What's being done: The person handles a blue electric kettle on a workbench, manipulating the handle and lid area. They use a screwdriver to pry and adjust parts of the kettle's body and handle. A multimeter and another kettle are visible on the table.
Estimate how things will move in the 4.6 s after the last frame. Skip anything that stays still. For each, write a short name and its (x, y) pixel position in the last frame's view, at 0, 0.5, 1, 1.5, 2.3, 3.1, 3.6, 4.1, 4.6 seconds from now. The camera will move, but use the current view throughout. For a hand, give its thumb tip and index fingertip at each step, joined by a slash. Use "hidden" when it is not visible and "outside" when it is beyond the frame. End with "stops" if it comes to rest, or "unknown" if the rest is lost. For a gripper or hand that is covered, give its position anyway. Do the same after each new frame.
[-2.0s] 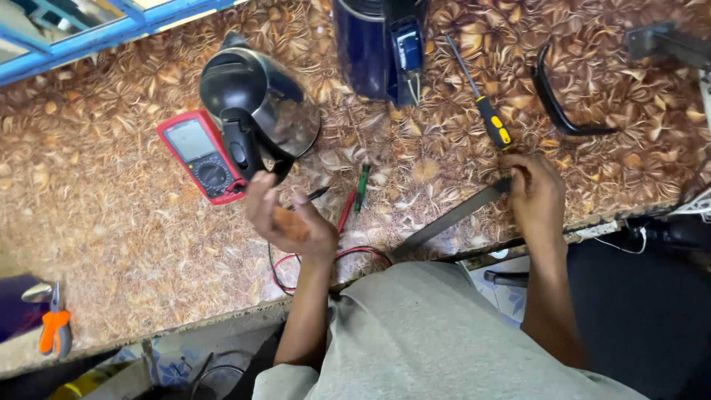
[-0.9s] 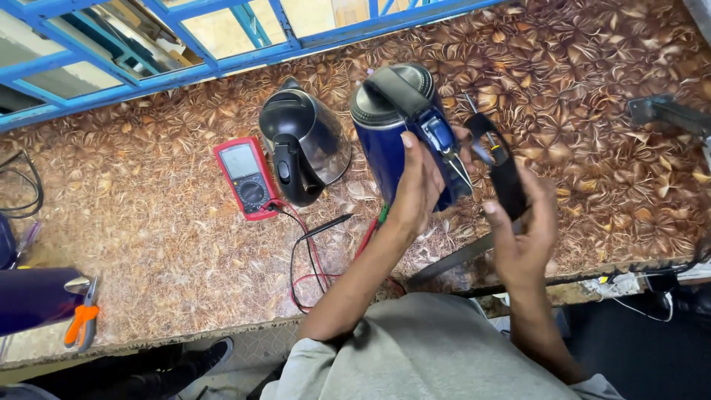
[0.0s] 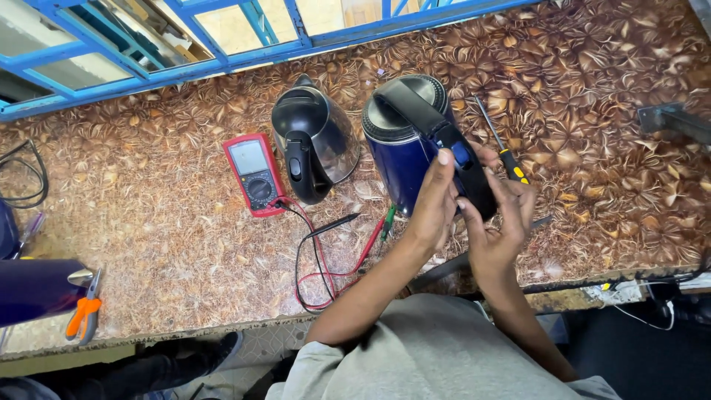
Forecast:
blue electric kettle: (417, 150) (406, 140) (395, 125) (390, 121) (390, 115) (403, 126) (400, 124) stops
black curved kettle handle cover: (469, 172) (450, 152) (414, 109) (406, 102) (402, 94) (514, 115) (546, 111) stops
left hand: (442, 151)/(483, 145) (448, 131)/(458, 120) (417, 73)/(425, 51) (400, 59)/(412, 49) (369, 67)/(410, 79) (376, 88)/(418, 94) stops
right hand: (461, 198)/(486, 170) (469, 195)/(469, 162) (440, 164)/(436, 145) (426, 156)/(429, 132) (416, 154)/(433, 128) (513, 142)/(533, 132) (461, 142)/(466, 142) (437, 146)/(443, 143) (438, 146)/(442, 144)

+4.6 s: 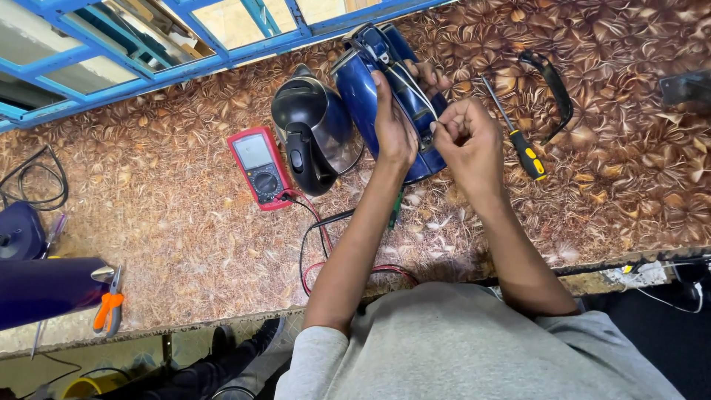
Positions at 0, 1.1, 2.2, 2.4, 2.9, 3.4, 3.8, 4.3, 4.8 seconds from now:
left hand: (376, 74)/(416, 74) (407, 90)/(420, 55) (389, 93)/(393, 105) (383, 87)/(394, 104) (388, 91)/(400, 106) (393, 99)/(408, 102) (394, 105)/(407, 101) (392, 113)/(399, 120) (390, 104)/(404, 110)
right hand: (440, 130)/(444, 128) (428, 141)/(428, 141) (422, 148)/(417, 141) (421, 148)/(414, 136) (415, 130)/(416, 126) (410, 119)/(406, 112) (407, 124)/(401, 119) (407, 134)/(399, 126) (413, 135)/(405, 123)

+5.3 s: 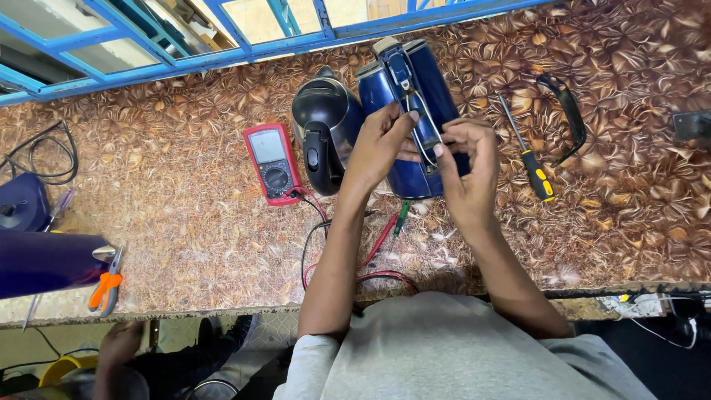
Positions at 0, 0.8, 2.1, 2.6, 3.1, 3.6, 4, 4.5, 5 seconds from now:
left hand: (412, 118)/(418, 123) (416, 120)/(421, 126) (424, 124)/(428, 134) (426, 127)/(431, 135) (420, 127)/(425, 135) (421, 122)/(421, 124) stops
right hand: (444, 145)/(453, 131) (445, 160)/(449, 155) (451, 163)/(448, 162) (458, 166)/(451, 159) (449, 168)/(438, 152) (446, 168)/(459, 143) (450, 165)/(444, 141) (455, 171)/(448, 143) (451, 165)/(449, 144)

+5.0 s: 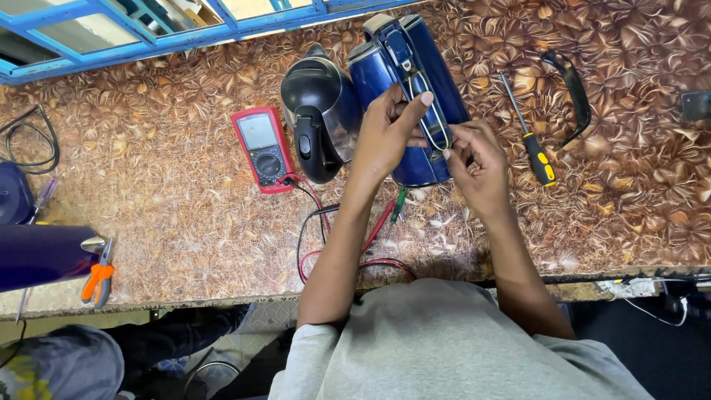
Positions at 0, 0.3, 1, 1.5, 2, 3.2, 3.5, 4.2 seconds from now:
blue electric kettle: (408, 101) (409, 101) (422, 95) (421, 92) (407, 101) (405, 103) (406, 103) (399, 100)
black curved kettle handle cover: (578, 92) (578, 92) (581, 87) (631, 52) (450, 108) (432, 93) stops
left hand: (423, 101)/(423, 105) (428, 98)/(428, 100) (416, 83)/(438, 79) (414, 84)/(438, 80) (412, 104)/(426, 89) (420, 113)/(429, 88) (424, 116)/(432, 94) (449, 89)/(463, 76)
right hand: (451, 150)/(450, 128) (454, 149)/(451, 130) (590, 111)/(641, 94) (638, 81)/(661, 48) (456, 139)/(487, 106) (440, 134)/(465, 102) (439, 132)/(461, 102) (431, 138)/(457, 104)

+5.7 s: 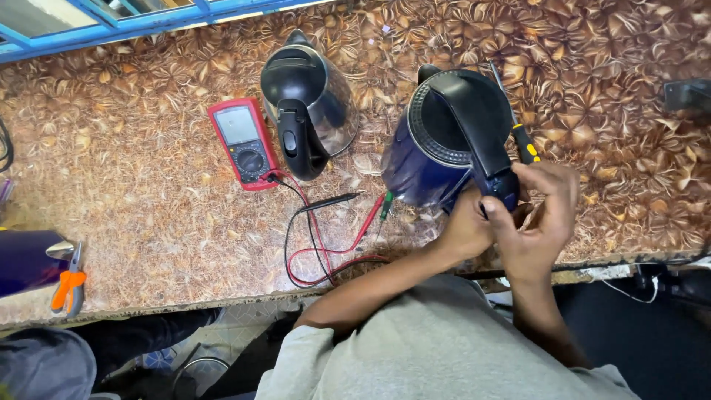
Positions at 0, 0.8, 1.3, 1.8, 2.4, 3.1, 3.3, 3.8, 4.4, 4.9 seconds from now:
blue electric kettle: (444, 139) (459, 147) (448, 135) (447, 128) (455, 132) (453, 134) (454, 136) (462, 158) (458, 160) (453, 152)
black curved kettle handle cover: (502, 198) (511, 216) (498, 202) (490, 191) (507, 199) (501, 198) (505, 198) (559, 180) (562, 177) (551, 175)
left hand: (535, 202)/(529, 187) (532, 225)/(532, 208) (508, 216)/(513, 207) (503, 196)/(513, 204) (527, 198)/(528, 204) (526, 205)/(525, 197) (527, 207)/(526, 196) (566, 191)/(562, 191) (560, 196)/(556, 190) (549, 193)/(551, 180)
right hand: (483, 198)/(521, 165) (507, 215)/(526, 205) (512, 200)/(520, 173) (494, 195)/(503, 164) (482, 203)/(523, 170) (482, 198)/(520, 167) (483, 199)/(521, 167) (556, 191)/(574, 151) (562, 191)/(573, 155) (555, 192)/(563, 161)

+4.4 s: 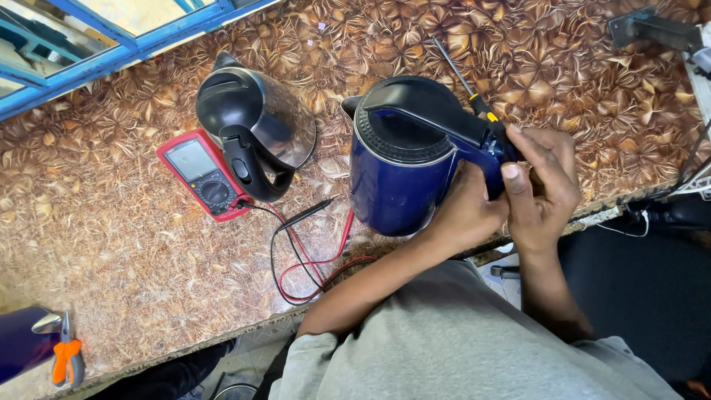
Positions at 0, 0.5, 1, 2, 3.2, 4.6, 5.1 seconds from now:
blue electric kettle: (405, 153) (399, 146) (396, 146) (378, 145) (368, 138) (412, 139) (425, 143)
black curved kettle handle cover: (508, 150) (498, 150) (490, 151) (452, 168) (358, 122) (357, 165) (383, 226)
left hand: (510, 170)/(508, 163) (500, 169)/(501, 154) (499, 170)/(500, 147) (482, 180)/(486, 161) (360, 83)/(365, 67) (376, 142)/(385, 132) (416, 246)/(399, 245)
right hand: (509, 165)/(513, 126) (503, 167)/(505, 134) (494, 164)/(496, 131) (487, 169)/(474, 133) (396, 170)/(385, 153) (409, 218)/(401, 193) (536, 183)/(536, 147)

